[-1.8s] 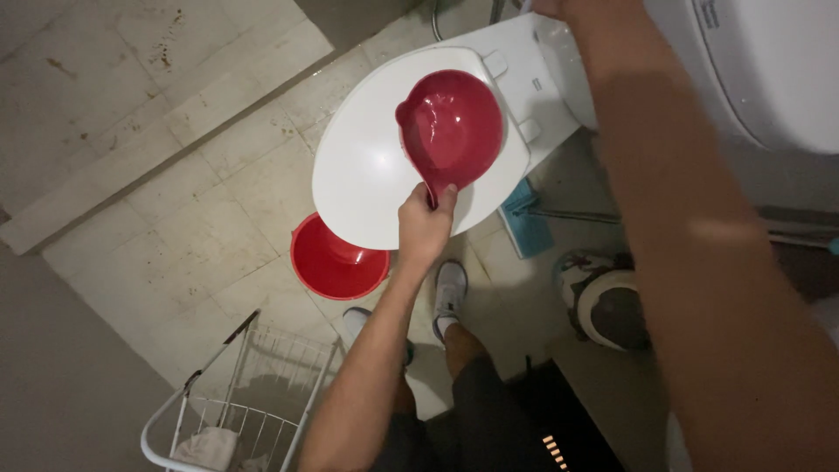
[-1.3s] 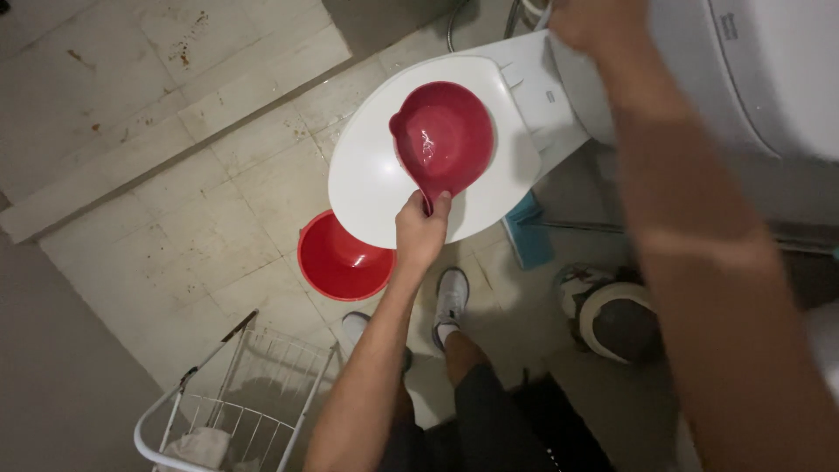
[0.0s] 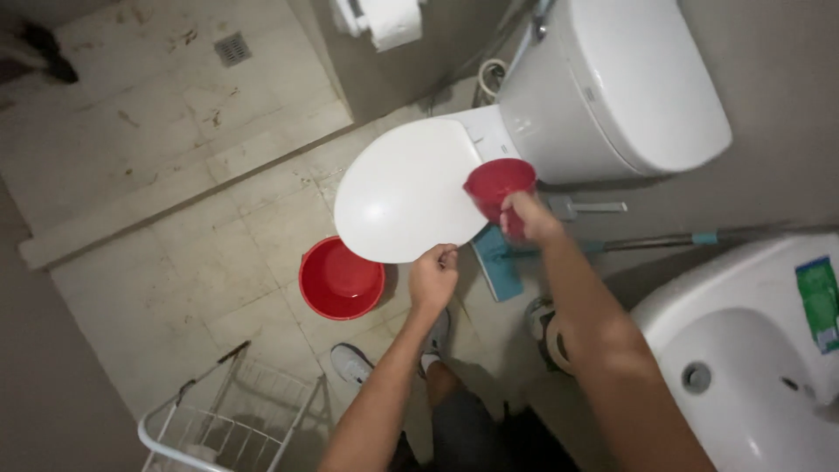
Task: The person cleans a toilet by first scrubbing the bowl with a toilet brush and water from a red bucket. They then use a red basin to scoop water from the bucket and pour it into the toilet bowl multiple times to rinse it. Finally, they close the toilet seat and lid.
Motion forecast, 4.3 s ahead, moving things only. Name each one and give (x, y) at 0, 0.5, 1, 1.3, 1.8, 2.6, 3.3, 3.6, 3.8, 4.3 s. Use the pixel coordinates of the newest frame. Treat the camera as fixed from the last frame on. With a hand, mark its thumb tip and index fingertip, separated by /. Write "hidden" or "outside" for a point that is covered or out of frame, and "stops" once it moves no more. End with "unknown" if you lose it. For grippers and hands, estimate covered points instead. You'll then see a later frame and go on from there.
dark red water dipper with handle: (501, 191) (536, 146) (544, 138) (538, 165) (414, 230) (341, 261) (346, 253) (347, 250) (351, 250) (356, 260)
red plastic bucket: (342, 278) (342, 278) (342, 278) (342, 278) (342, 278) (342, 278) (342, 278) (342, 278) (350, 238) (350, 249)
left hand: (451, 253)/(452, 248) (461, 239)/(461, 232) (468, 241)/(470, 232) (471, 252)/(470, 245) (429, 287)/(429, 296) (319, 305)/(330, 306) (345, 284)/(351, 286) (340, 276)/(337, 274) (330, 267)/(317, 264) (335, 270)/(330, 264)
right hand: (506, 205)/(504, 205) (532, 149)/(528, 139) (535, 163)/(534, 161) (543, 202)/(531, 204) (434, 295)/(427, 274) (422, 318)/(415, 300) (365, 283)/(366, 295) (354, 267)/(358, 268) (368, 261)/(373, 257) (375, 270)/(376, 265)

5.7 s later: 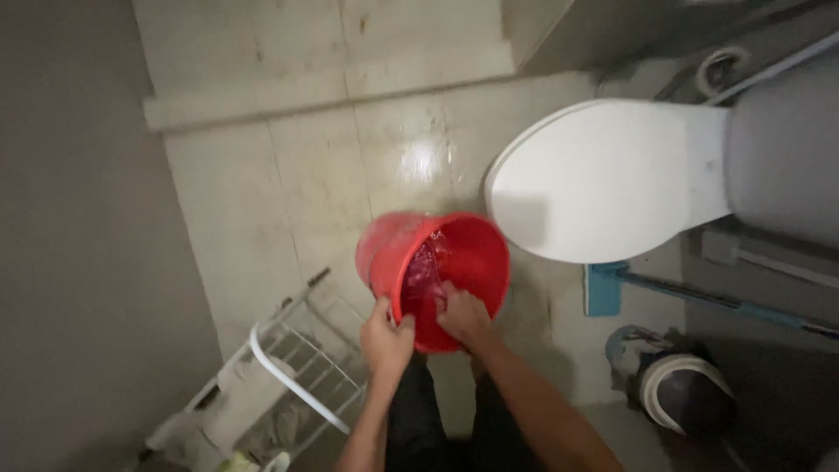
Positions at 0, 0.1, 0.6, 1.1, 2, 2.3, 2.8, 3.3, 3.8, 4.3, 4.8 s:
dark red water dipper with handle: (419, 273) (433, 279) (628, 426) outside outside outside outside outside outside hidden hidden
red plastic bucket: (437, 278) (447, 291) (543, 329) (604, 460) outside outside outside (748, 455) (465, 236) outside outside
left hand: (406, 320)/(394, 313) (412, 329)/(401, 313) (475, 373)/(476, 356) outside outside outside outside outside (269, 297)/(260, 281) outside outside
right hand: (441, 308)/(447, 294) (449, 307)/(455, 296) (594, 416)/(603, 402) outside outside outside outside outside/(781, 456) (598, 296)/(594, 303) outside outside

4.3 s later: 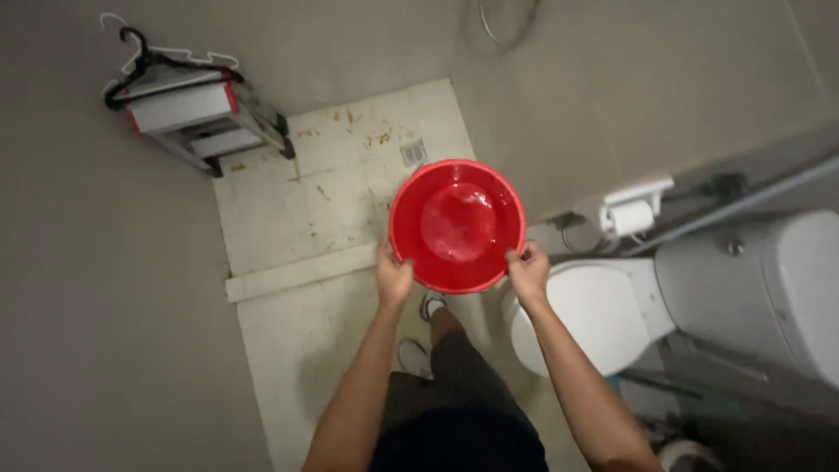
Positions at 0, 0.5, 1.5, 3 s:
red plastic bucket: (458, 226) (454, 157) (462, 132) (436, 102)
left hand: (409, 252)/(399, 236) (432, 190)/(410, 174) (440, 150)/(433, 129) (427, 149)/(428, 138)
right hand: (511, 249)/(510, 250) (493, 189)/(492, 188) (483, 157)/(485, 158) (479, 154)/(479, 158)

